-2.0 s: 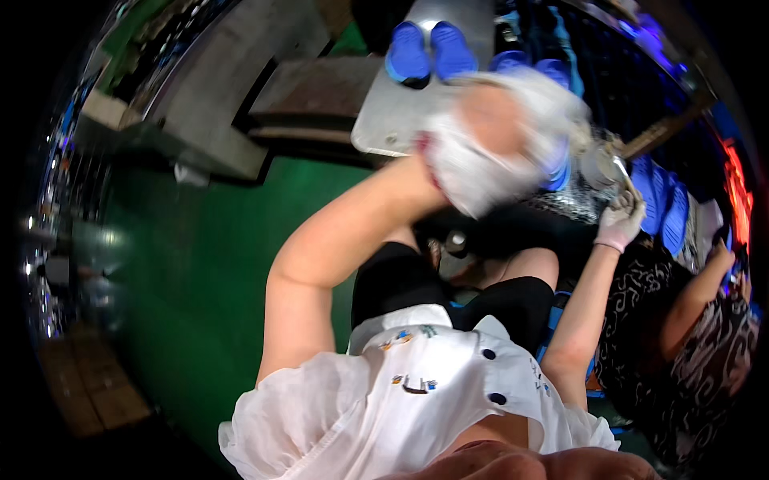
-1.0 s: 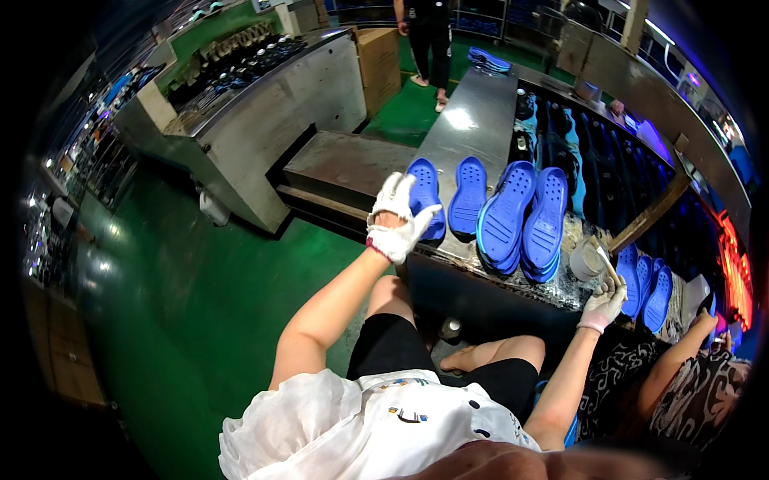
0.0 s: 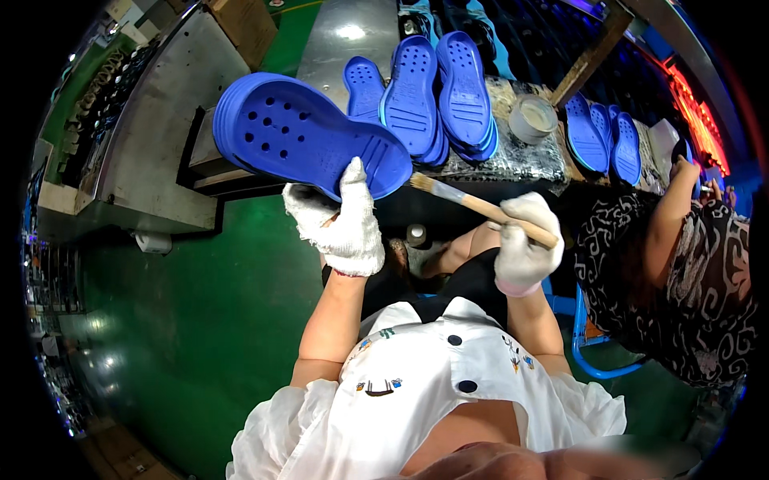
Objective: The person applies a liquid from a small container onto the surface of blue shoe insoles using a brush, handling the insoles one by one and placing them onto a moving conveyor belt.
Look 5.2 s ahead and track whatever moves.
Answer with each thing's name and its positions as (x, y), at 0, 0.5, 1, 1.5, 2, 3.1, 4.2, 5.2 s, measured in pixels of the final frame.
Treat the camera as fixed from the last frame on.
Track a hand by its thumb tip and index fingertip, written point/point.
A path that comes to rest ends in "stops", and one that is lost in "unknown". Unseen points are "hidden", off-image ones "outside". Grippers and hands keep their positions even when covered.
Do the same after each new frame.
wooden-handled brush: (483, 209) (482, 211) (509, 202) (518, 199) (512, 199) (517, 203) (496, 226) (537, 215)
blue shoe sole: (312, 134) (329, 140) (355, 113) (416, 77) stops
blue shoe sole: (364, 88) (364, 88) (364, 88) (364, 88) (365, 61) (275, 114) (352, 122) (441, 91)
left hand: (354, 163)/(315, 167) (369, 169)/(330, 167) (374, 147)/(342, 139) (393, 75)/(371, 67) (371, 73)/(365, 71) (273, 110)/(268, 116) (378, 149)/(329, 140) (437, 94)/(388, 68)
right hand: (508, 220)/(507, 200) (495, 216)/(501, 203) (527, 204)/(527, 196) (535, 204)/(539, 194) (529, 204)/(532, 192) (532, 208)/(535, 198) (507, 235)/(510, 222) (558, 214)/(557, 205)

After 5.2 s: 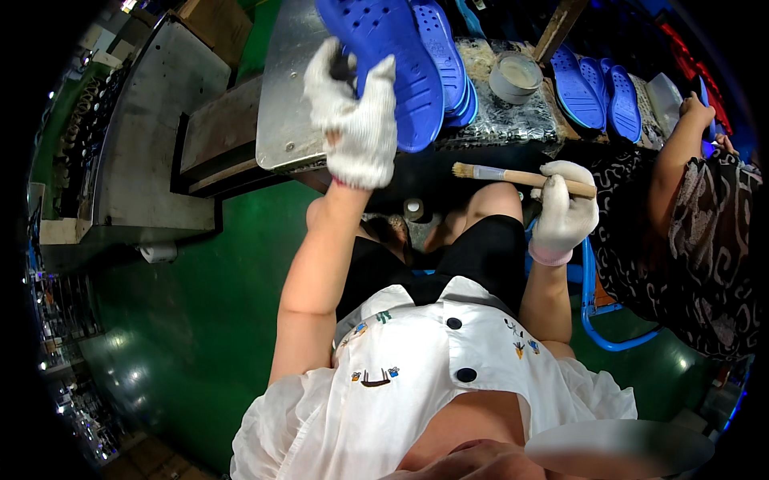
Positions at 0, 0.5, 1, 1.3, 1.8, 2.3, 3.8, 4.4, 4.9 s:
wooden-handled brush: (523, 179) (528, 185) (536, 176) (533, 172) (531, 72) (529, 81) stops
blue shoe sole: (390, 58) (437, 51) (431, 48) stops
left hand: (391, 62)/(336, 45) (430, 34)/(405, 18) (442, 101)/(423, 68) (429, 103)/(399, 70) (290, 121)/(288, 122) (302, 121)/(299, 129) (305, 126)/(302, 127) (307, 127)/(304, 131) (316, 121)/(309, 129)
right hand: (547, 176)/(544, 166) (549, 186)/(549, 178) (570, 184)/(566, 167) (569, 178)/(562, 162) (571, 95)/(559, 84) (564, 99)/(554, 92) (566, 100)/(554, 92) (565, 96)/(554, 88) (565, 93)/(556, 85)

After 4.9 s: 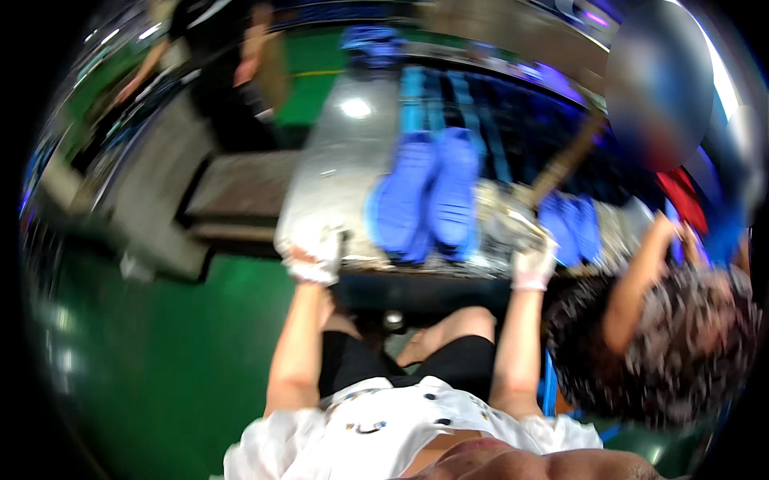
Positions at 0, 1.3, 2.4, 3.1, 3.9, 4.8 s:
left hand: (338, 226)/(328, 230) (379, 249)/(400, 249) (312, 206)/(309, 224) (308, 205)/(309, 226) (316, 205)/(311, 225) (309, 202)/(310, 223)

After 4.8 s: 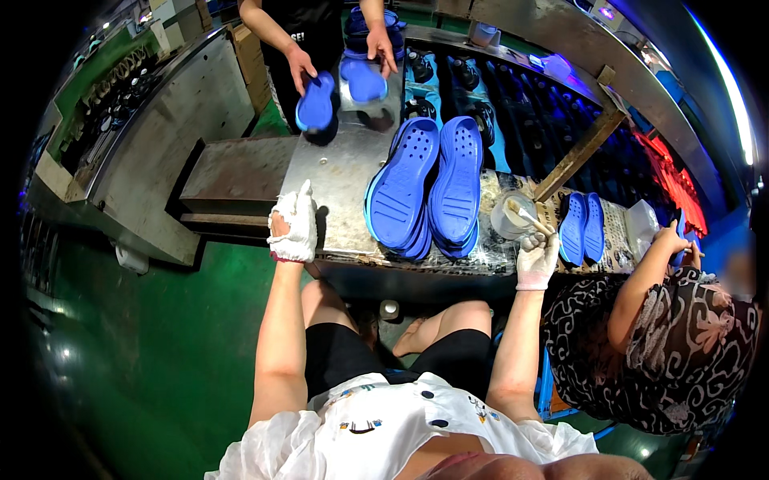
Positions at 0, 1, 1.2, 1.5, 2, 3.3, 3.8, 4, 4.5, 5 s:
wooden-handled brush: (532, 220) (533, 216) (533, 215) (530, 213) (555, 227) (480, 308) (501, 303) (503, 304) (476, 300) (501, 301)
blue shoe sole: (316, 102) (322, 144) (318, 166) (301, 175) (244, 191) (352, 214) (402, 157) (413, 160) (445, 187) (413, 173)
left hand: (307, 188)/(308, 209) (346, 196)/(340, 184) (331, 186)/(309, 165) (288, 179)/(281, 192) (281, 217)/(248, 216) (379, 255)/(342, 237) (390, 153)/(370, 143) (395, 157)/(381, 148) (411, 197)/(387, 171) (396, 159)/(381, 151)
right hand: (557, 234)/(549, 227) (558, 230)/(551, 222) (557, 230)/(549, 223) (555, 225)/(546, 219) (582, 248)/(571, 235) (492, 308)/(497, 301) (524, 309)/(524, 297) (523, 311)/(525, 298) (499, 311)/(499, 296) (523, 311)/(525, 297)

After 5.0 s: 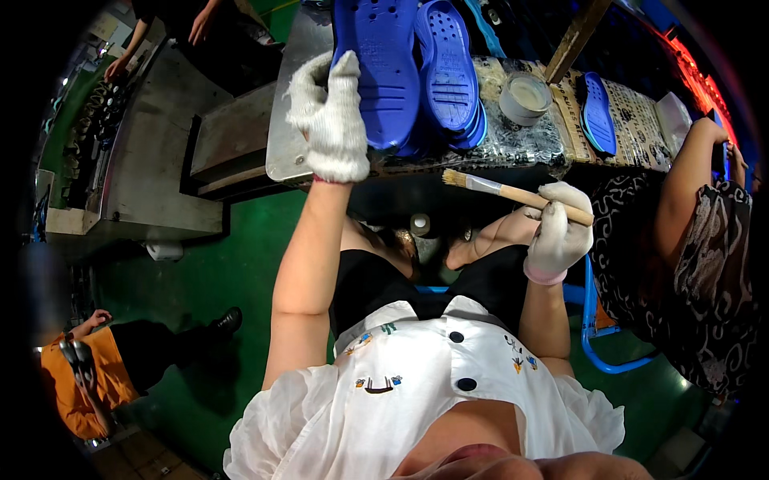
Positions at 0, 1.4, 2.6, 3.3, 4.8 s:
wooden-handled brush: (517, 196) (504, 202) (455, 228) (458, 239) (549, 170)
blue shoe sole: hidden (297, 95) (293, 145) (304, 142) (441, 56)
left hand: (353, 58)/(339, 56) (285, 108)/(276, 122) (348, 181)/(313, 183) (358, 181)/(322, 179) (454, 69)/(408, 42)
right hand: (546, 206)/(544, 188) (536, 208)/(530, 194) (485, 232)/(475, 223) (477, 243)/(478, 235) (563, 195)/(572, 181)

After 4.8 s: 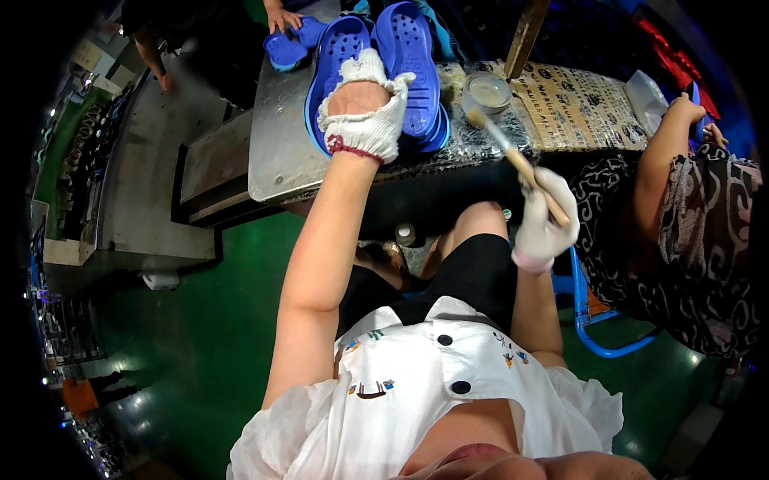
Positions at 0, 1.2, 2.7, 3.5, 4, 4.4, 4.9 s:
wooden-handled brush: (517, 162) (504, 89) stops
blue shoe sole: (336, 66) (336, 66) (361, 193) (601, 89) (586, 95) stops
blue shoe sole: (408, 66) (418, 70) (427, 155) (624, 104) stops
stack of blue soles: (330, 96) (330, 96) (357, 192) (590, 93) (577, 102) stops
stack of blue soles: (423, 108) (423, 108) (423, 166) (619, 114) stops
left hand: (417, 77)/(373, 56) (298, 139)/(285, 135) (364, 229)/(340, 189) (593, 118)/(548, 100) (513, 214)/(510, 184) (436, 239)/(436, 220) (360, 113)/(349, 87)
right hand: (534, 185)/(540, 171) (503, 123)/(527, 96) (435, 194)/(452, 160) (616, 127)/(617, 131) (624, 151)/(619, 146) (632, 158)/(623, 159) (601, 179)/(596, 171)

